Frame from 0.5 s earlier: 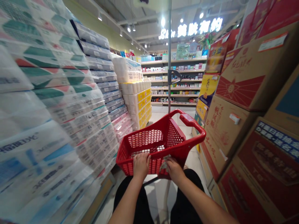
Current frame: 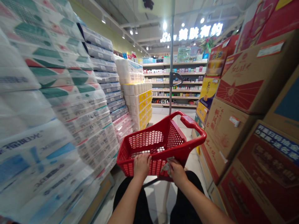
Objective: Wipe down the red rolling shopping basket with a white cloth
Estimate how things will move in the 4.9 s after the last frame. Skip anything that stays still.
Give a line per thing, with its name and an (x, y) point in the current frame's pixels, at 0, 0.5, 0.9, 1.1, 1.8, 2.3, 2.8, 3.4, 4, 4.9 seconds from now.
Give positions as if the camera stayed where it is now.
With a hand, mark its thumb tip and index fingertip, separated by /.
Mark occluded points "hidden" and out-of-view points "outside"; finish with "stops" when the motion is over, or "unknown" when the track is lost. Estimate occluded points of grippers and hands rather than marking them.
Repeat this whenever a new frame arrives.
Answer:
white cloth: (168, 166) (164, 164) (165, 165) (165, 165) (165, 165) (165, 165) (165, 165) (166, 166) (165, 165) (161, 162)
right hand: (171, 166)/(166, 163) (167, 165)/(162, 164) (167, 165)/(162, 164) (167, 166)/(163, 164) (167, 165)/(163, 164) (168, 165)/(163, 164) (168, 165)/(163, 163) (169, 165)/(164, 163) (168, 162)/(164, 162) (161, 162)/(158, 164)

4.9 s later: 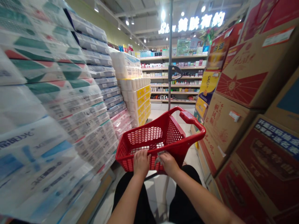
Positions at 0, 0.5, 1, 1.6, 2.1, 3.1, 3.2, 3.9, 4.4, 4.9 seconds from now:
white cloth: (159, 158) (160, 159) (162, 154) (157, 156) (155, 155) (155, 155) (156, 154) (156, 146) (169, 149) (163, 148)
left hand: (149, 155)/(148, 150) (148, 158)/(151, 149) (148, 161)/(147, 151) (149, 161)/(148, 151) (154, 155)/(150, 149) (154, 159)/(154, 150) (154, 160)/(152, 149) (160, 155)/(158, 143) (168, 151)/(168, 143) (162, 150)/(163, 146)
right hand: (160, 158)/(157, 159) (162, 157)/(159, 161) (162, 155)/(158, 155) (158, 152)/(155, 152) (157, 152)/(156, 150) (157, 154)/(151, 148) (155, 153)/(149, 145) (158, 149)/(158, 148) (177, 145)/(175, 143) (169, 152)/(167, 144)

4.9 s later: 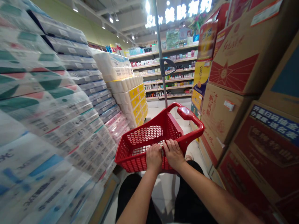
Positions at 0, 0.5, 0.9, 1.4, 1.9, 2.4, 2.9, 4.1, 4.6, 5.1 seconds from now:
white cloth: (160, 147) (152, 156) (149, 157) (146, 158) (142, 160) hidden hidden hidden hidden (154, 158)
left hand: (159, 150)/(160, 145) (151, 154)/(150, 149) (154, 156)/(155, 149) (152, 156)/(153, 150) (139, 158)/(139, 153) (154, 155)/(155, 149) (157, 154)/(158, 148) (151, 155)/(152, 149) (141, 159)/(142, 153) (152, 156)/(152, 149)
right hand: (166, 151)/(164, 143) (164, 156)/(159, 146) stops

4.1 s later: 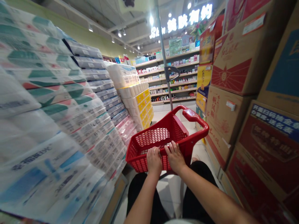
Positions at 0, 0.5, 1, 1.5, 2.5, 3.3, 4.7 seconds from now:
left hand: (157, 153)/(158, 148) (149, 157)/(149, 151) (158, 154)/(158, 147) (160, 153)/(161, 146) stops

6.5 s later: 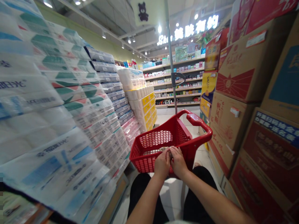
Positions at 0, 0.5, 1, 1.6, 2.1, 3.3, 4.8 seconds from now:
red rolling shopping basket: (170, 143) (170, 143) (170, 143) (169, 143) (169, 144) (168, 145) (162, 147)
white cloth: (167, 151) (168, 148) (173, 147) (182, 156) (189, 163) (173, 148) (187, 149)
right hand: (173, 157)/(168, 149) (170, 156)/(168, 145) (176, 152)/(172, 143) (172, 152)/(168, 148) (183, 143)/(181, 144) (178, 158)/(172, 152) (191, 146)/(183, 141)

